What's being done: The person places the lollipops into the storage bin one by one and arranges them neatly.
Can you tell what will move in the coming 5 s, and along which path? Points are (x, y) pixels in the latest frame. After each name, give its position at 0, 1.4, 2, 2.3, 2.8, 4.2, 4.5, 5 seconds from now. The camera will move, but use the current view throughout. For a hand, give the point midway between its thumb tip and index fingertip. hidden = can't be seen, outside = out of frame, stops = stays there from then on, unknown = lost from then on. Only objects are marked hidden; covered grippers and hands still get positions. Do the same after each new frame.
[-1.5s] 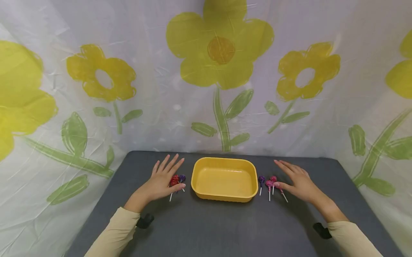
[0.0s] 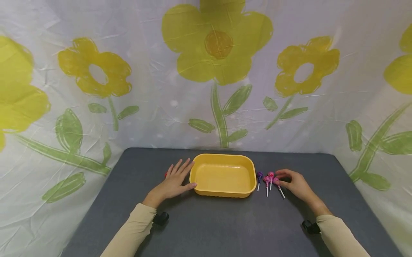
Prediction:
pink lollipop: (277, 183) (279, 176) (274, 166) (270, 161) (259, 156) (219, 155) (212, 158) (207, 162)
right hand: (270, 177) (271, 171) (266, 162) (262, 157) (251, 153) (212, 153) (207, 155) (201, 158)

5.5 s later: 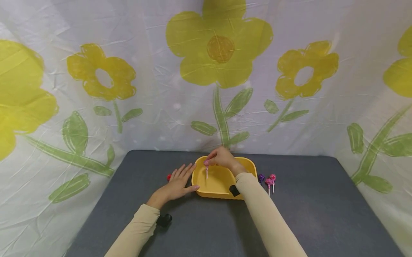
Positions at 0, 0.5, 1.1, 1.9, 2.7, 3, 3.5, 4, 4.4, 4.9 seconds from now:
pink lollipop: (207, 165) (205, 167) (204, 170) (205, 173) (204, 175) stops
right hand: (202, 162) (200, 164) (199, 166) (200, 169) (200, 171) (200, 172) (198, 173) (198, 174) (198, 173) (202, 170)

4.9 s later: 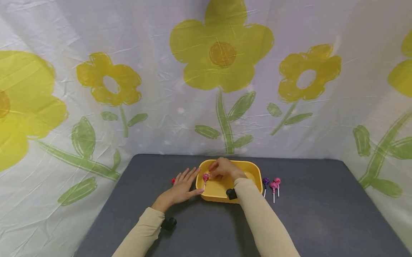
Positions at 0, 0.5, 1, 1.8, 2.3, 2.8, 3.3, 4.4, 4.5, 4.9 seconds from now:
right hand: (206, 173) (209, 169) (214, 167) (226, 167) (239, 165) (252, 164) (265, 169) (272, 179) stops

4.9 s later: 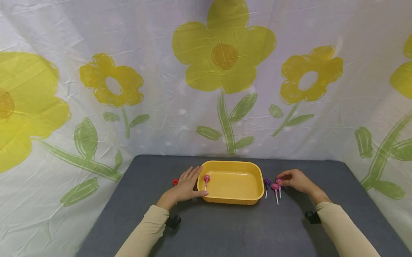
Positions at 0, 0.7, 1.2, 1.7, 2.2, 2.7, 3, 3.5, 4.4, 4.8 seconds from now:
pink lollipop: (279, 184) (282, 183) (283, 178) (278, 173) (268, 167) (254, 164) (246, 162) (236, 162) (225, 166) (222, 167)
right hand: (273, 181) (275, 181) (275, 175) (271, 170) (262, 166) (248, 162) (240, 160) (230, 161) (220, 164) (217, 165)

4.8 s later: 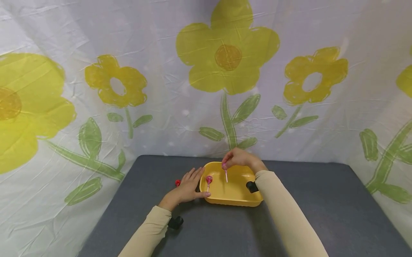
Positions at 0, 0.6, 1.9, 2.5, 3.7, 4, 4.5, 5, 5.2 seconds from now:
pink lollipop: (225, 168) (220, 173) (218, 179) (216, 180) stops
right hand: (220, 166) (215, 170) (212, 176) (211, 178) stops

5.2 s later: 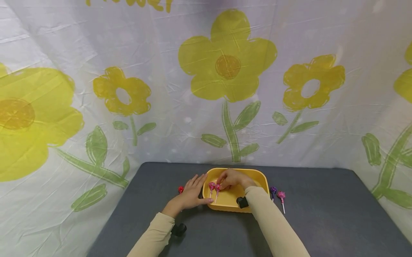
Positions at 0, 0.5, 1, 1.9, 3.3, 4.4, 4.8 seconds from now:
right hand: (215, 186) (215, 185) (215, 184) (225, 174) (270, 176) (274, 192) (274, 193)

